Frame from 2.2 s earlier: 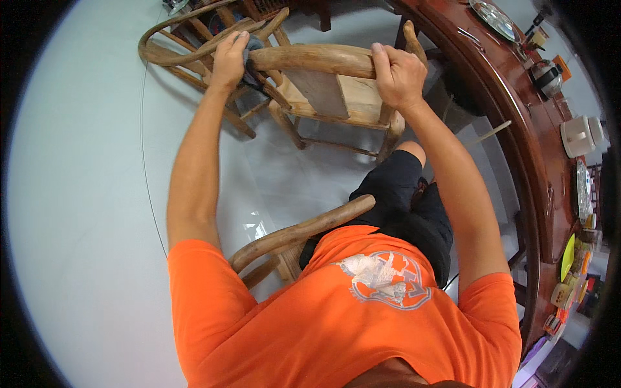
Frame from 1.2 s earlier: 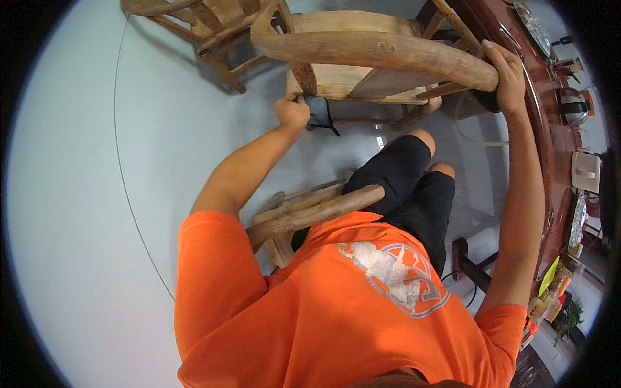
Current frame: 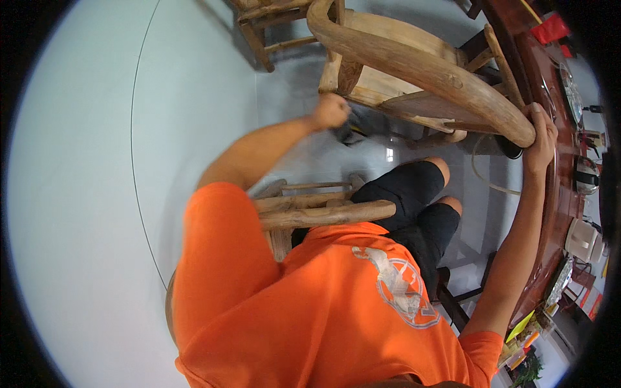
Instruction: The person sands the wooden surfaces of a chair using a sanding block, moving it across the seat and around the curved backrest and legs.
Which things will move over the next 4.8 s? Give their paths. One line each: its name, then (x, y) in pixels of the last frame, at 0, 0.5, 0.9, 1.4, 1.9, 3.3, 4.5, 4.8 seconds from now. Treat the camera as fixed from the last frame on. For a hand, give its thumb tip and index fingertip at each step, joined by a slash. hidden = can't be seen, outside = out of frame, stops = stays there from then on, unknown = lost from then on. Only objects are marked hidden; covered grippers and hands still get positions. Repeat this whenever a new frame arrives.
grey and yellow cloth: (353, 126) (331, 78) (331, 56) (339, 64) (327, 64) (369, 108) (372, 101) (366, 97)
left hand: (346, 107)/(343, 106) (335, 77)/(336, 75) (349, 61)/(328, 56) (350, 64)/(334, 57) (337, 66)/(326, 57) (359, 111)/(359, 102) (370, 115)/(362, 83) (365, 129)/(360, 89)
right hand: (534, 107)/(524, 111) (543, 114)/(531, 120) (549, 120)/(536, 125) (551, 125)/(537, 127) (546, 121)/(532, 120) (537, 109)/(523, 115) stops

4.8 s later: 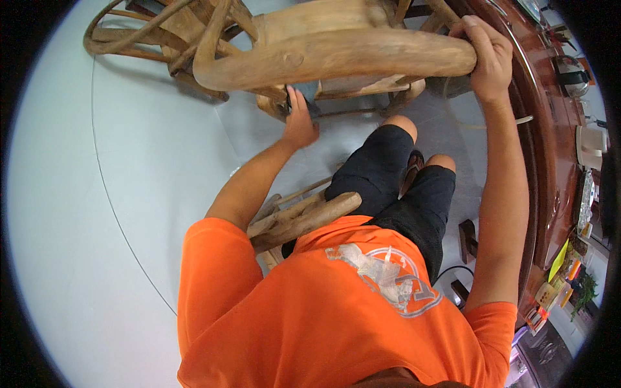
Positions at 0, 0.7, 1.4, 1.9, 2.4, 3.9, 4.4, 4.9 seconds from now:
grey and yellow cloth: (306, 94) (312, 96) (307, 84) (311, 93) (368, 102) (348, 100) (293, 99) (295, 86)
left hand: (318, 124)/(296, 90) (328, 128)/(321, 91) (318, 111)/(303, 77) (316, 106)/(304, 78) (356, 119)/(357, 107) (342, 107)/(345, 95) (283, 102)/(283, 92) (300, 53)/(306, 40)
right hand: (471, 22)/(456, 33) (472, 23)/(457, 35) (465, 18)/(450, 34) (465, 18)/(453, 35) (462, 16)/(451, 32) (460, 16)/(455, 36) stops

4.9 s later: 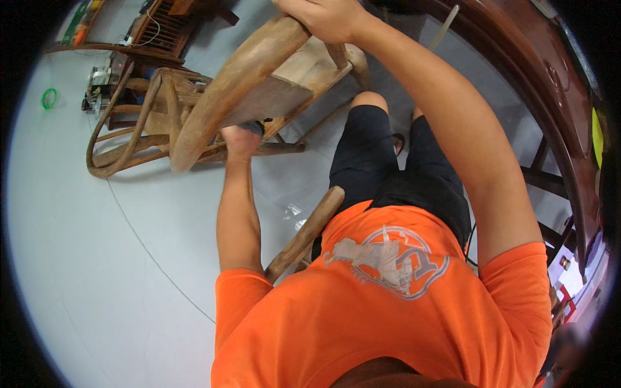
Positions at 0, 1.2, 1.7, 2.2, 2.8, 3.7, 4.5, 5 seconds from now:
grey and yellow cloth: (252, 128) (277, 129) (254, 118) (286, 121) (314, 94) (299, 100) (286, 117) (254, 119)
left hand: (237, 104)/(238, 89) (262, 111)/(262, 110) (272, 135)/(259, 129) (288, 121)/(287, 123) (307, 96)/(312, 104) (287, 100)/(280, 99) (258, 102)/(257, 99) (220, 130)/(224, 112)
right hand: outside/(298, 12) outside/(267, 6) (269, 1)/(271, 7) outside outside/(304, 14) outside/(278, 6) outside/(290, 11) outside/(300, 10)

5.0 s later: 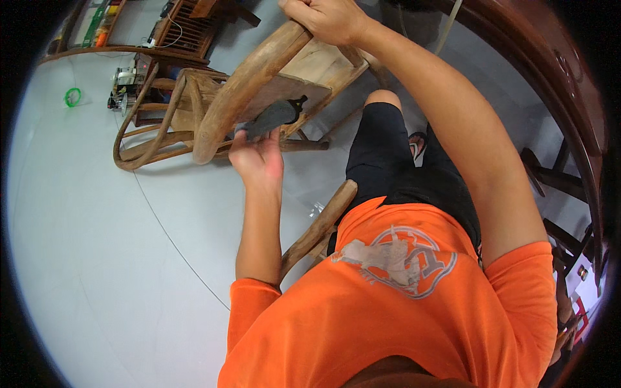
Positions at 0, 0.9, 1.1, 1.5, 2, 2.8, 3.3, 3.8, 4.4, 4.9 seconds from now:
grey and yellow cloth: (274, 116) (330, 149) (323, 135) (314, 59) (313, 79) (340, 81) (329, 77) stops
left hand: (242, 126)/(246, 110) (302, 146)/(305, 127) (215, 103)/(206, 81) (251, 110)/(245, 94) (239, 117)/(239, 103) (244, 111)/(243, 96) (246, 110)/(242, 95) (245, 110)/(249, 90) (243, 113)/(246, 95) (244, 111)/(245, 95)
right hand: (287, 2)/(306, 14) (337, 141)/(333, 121) (335, 123)/(335, 130) (289, 83)/(288, 87) (299, 96)/(298, 87) (355, 65)/(355, 73) (337, 97)/(333, 90) (336, 100)/(333, 99) (325, 93)/(324, 92) (329, 90)/(328, 90)

